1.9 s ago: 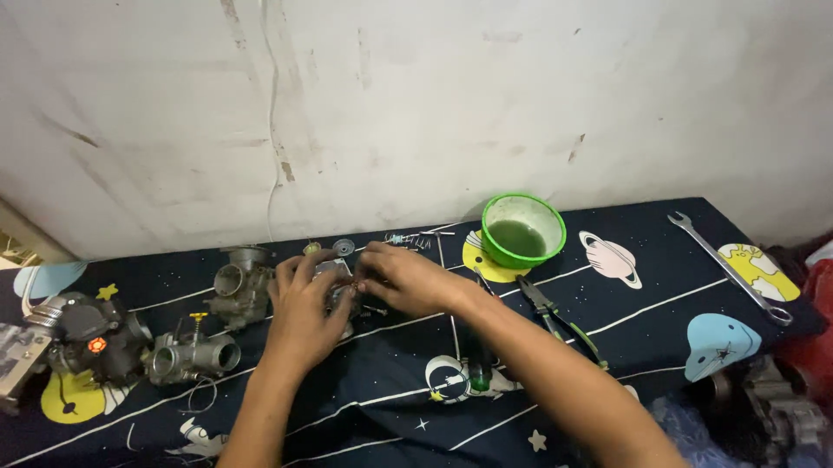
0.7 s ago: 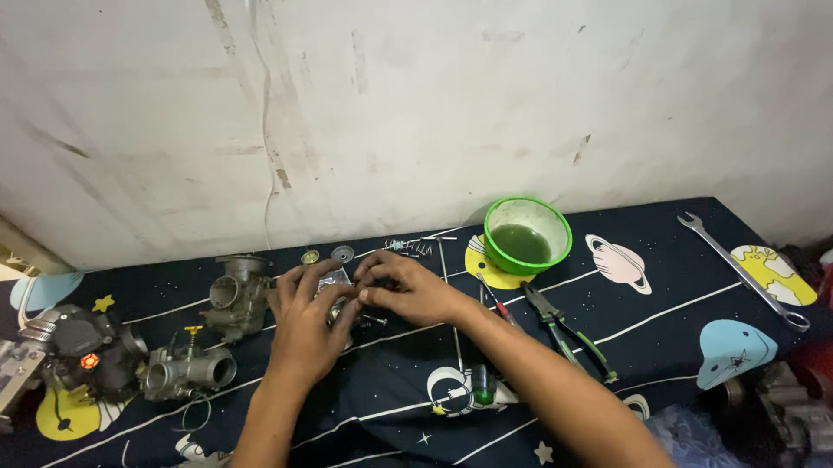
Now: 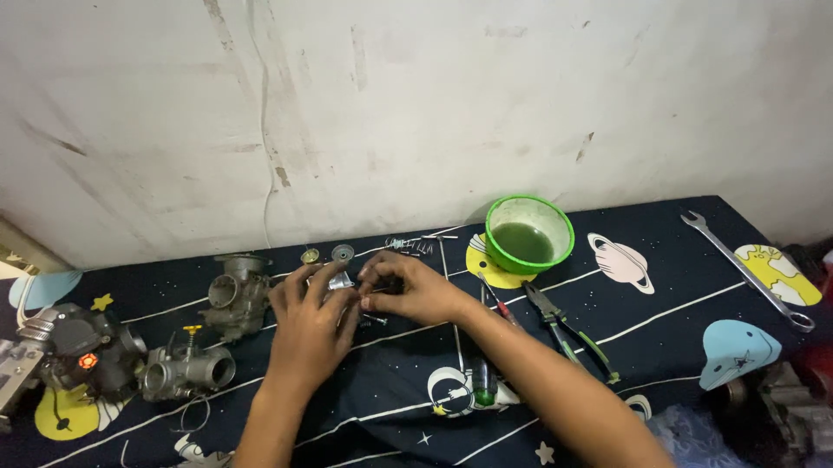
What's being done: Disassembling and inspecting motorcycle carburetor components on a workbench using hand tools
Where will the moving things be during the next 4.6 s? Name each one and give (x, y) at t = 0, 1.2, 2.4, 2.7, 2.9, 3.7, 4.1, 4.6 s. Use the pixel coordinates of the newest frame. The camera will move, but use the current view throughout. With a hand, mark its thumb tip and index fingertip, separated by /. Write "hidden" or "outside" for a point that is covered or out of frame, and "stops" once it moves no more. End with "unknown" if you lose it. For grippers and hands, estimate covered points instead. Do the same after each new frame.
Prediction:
left hand: (360, 309)/(353, 296) (369, 337)/(335, 287) (367, 330)/(330, 287) stops

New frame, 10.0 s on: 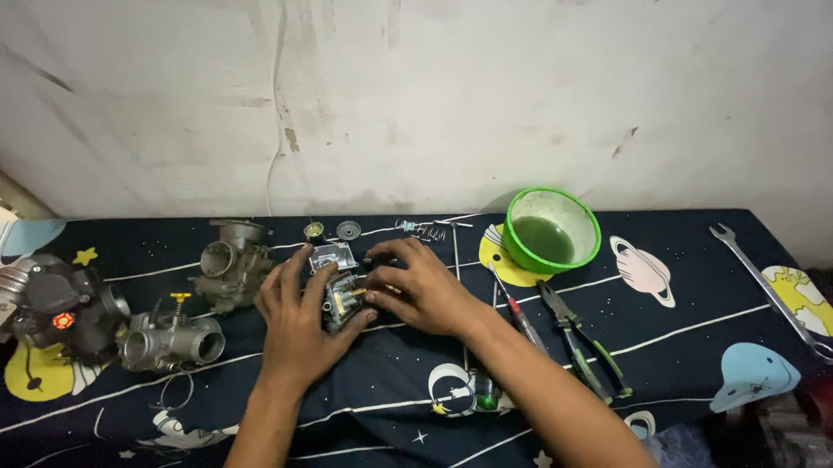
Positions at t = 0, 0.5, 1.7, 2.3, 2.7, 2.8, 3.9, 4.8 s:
left hand: (371, 313)/(335, 268) (371, 313)/(335, 267) (369, 313)/(335, 267) (368, 312)/(330, 264) (367, 310)/(329, 266) (368, 311)/(329, 266) (370, 319)/(344, 270) (456, 328)/(447, 280)
right hand: (368, 299)/(367, 284) (370, 299)/(364, 280) (368, 296)/(371, 287) (370, 298)/(369, 283) (374, 296)/(365, 277) (372, 294)/(365, 276) (409, 311)/(411, 295) (509, 330)/(511, 306)

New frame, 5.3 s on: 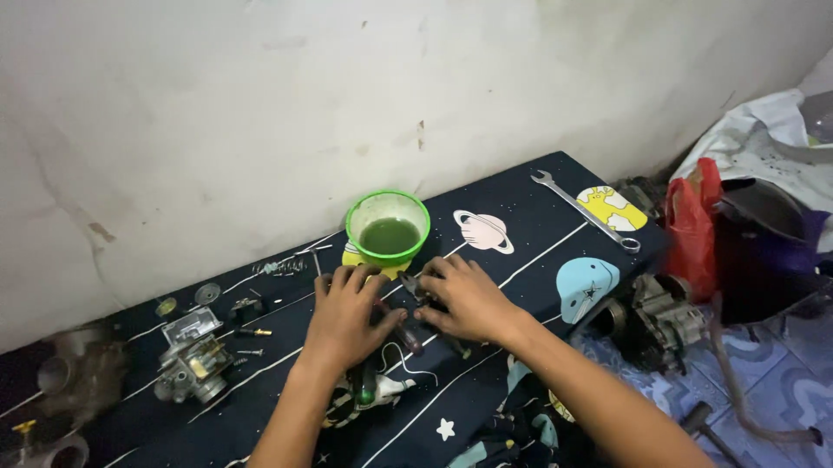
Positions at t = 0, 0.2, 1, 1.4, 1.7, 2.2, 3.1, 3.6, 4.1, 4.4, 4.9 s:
green-handled pliers: (435, 312) (435, 312) (432, 310) (427, 303) (413, 301) (360, 308) (287, 312) (275, 313) (266, 315) stops
left hand: (399, 317)/(387, 283) (409, 312)/(403, 283) (405, 315)/(398, 289) (391, 317)/(383, 293) (373, 321)/(365, 297) (323, 335)/(311, 303) (241, 375)/(206, 331) (237, 385)/(186, 327) (237, 380)/(186, 322) stops
right hand: (423, 315)/(420, 290) (432, 320)/(433, 298) (434, 332)/(442, 311) (431, 326)/(439, 304) (422, 325)/(433, 308) (373, 333)/(378, 308) (317, 332)/(318, 312) (315, 323)/(303, 305) (304, 320)/(295, 302) stops

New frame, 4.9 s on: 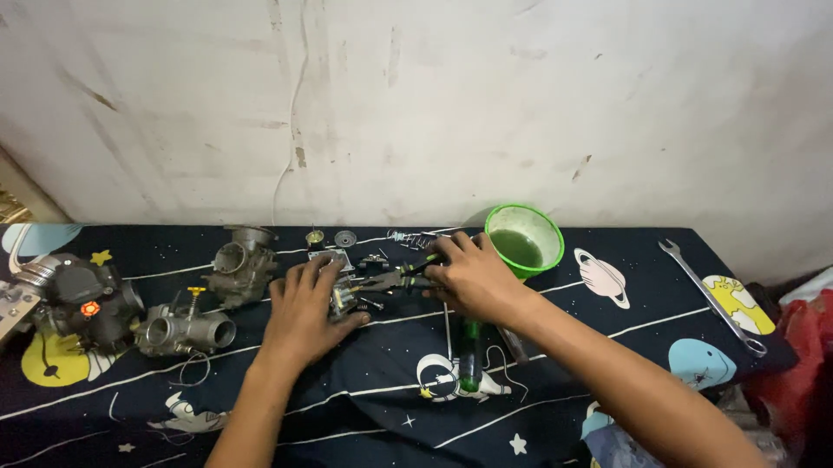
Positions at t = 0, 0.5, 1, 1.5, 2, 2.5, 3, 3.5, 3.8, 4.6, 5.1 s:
green-handled pliers: (400, 277) (402, 278) (401, 276) (400, 275) (400, 274) (401, 275) (412, 270) (436, 270) (466, 282) (547, 321) (551, 329)
left hand: (362, 321)/(344, 262) (363, 314)/(344, 265) (359, 309)/(344, 267) (361, 306)/(344, 272) (365, 305)/(345, 272) (363, 305)/(346, 270) (364, 312)/(345, 266) (389, 310)/(366, 259) (421, 306)/(406, 259) (524, 318)/(532, 302) (532, 323)/(537, 309)
right hand: (436, 292)/(433, 275) (439, 295)/(426, 270) (446, 289)/(430, 251) (446, 287)/(427, 253) (445, 286)/(433, 258) (441, 285)/(424, 241) (453, 283)/(440, 264) (457, 300)/(462, 278) (474, 304)/(488, 297) (553, 346)/(557, 337) (556, 350)/(565, 336)

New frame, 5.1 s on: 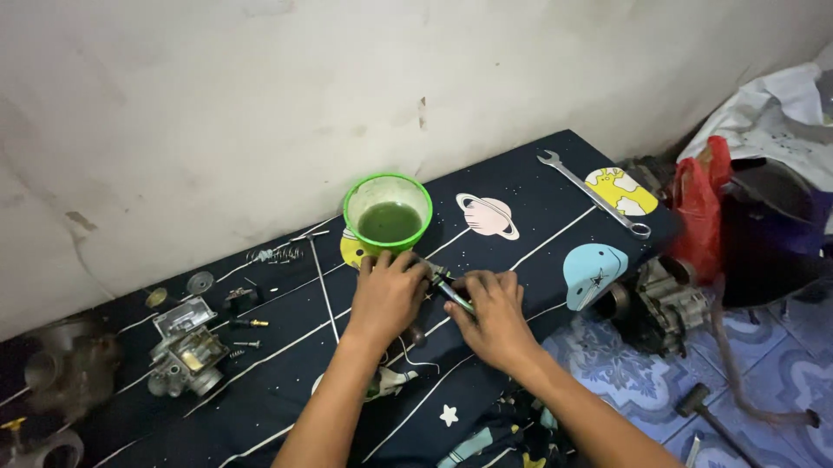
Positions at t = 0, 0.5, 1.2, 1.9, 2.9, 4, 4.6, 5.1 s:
silver carburetor body: (187, 363) (187, 363) (187, 363) (187, 363) (177, 369) (160, 359) (159, 359) (152, 362)
left hand: (425, 288)/(425, 273) (421, 285)/(419, 276) (411, 289)/(410, 275) (256, 325)/(251, 299) (215, 394)/(167, 337) (190, 393)/(128, 352) (202, 375)/(128, 331) (269, 317)/(256, 294)
right hand: (450, 308)/(457, 289) (443, 311)/(448, 290) (437, 314)/(443, 291) (308, 336)/(309, 320) (257, 354)/(263, 335) (269, 346)/(269, 337) (269, 342)/(268, 335) (289, 291)/(284, 281)

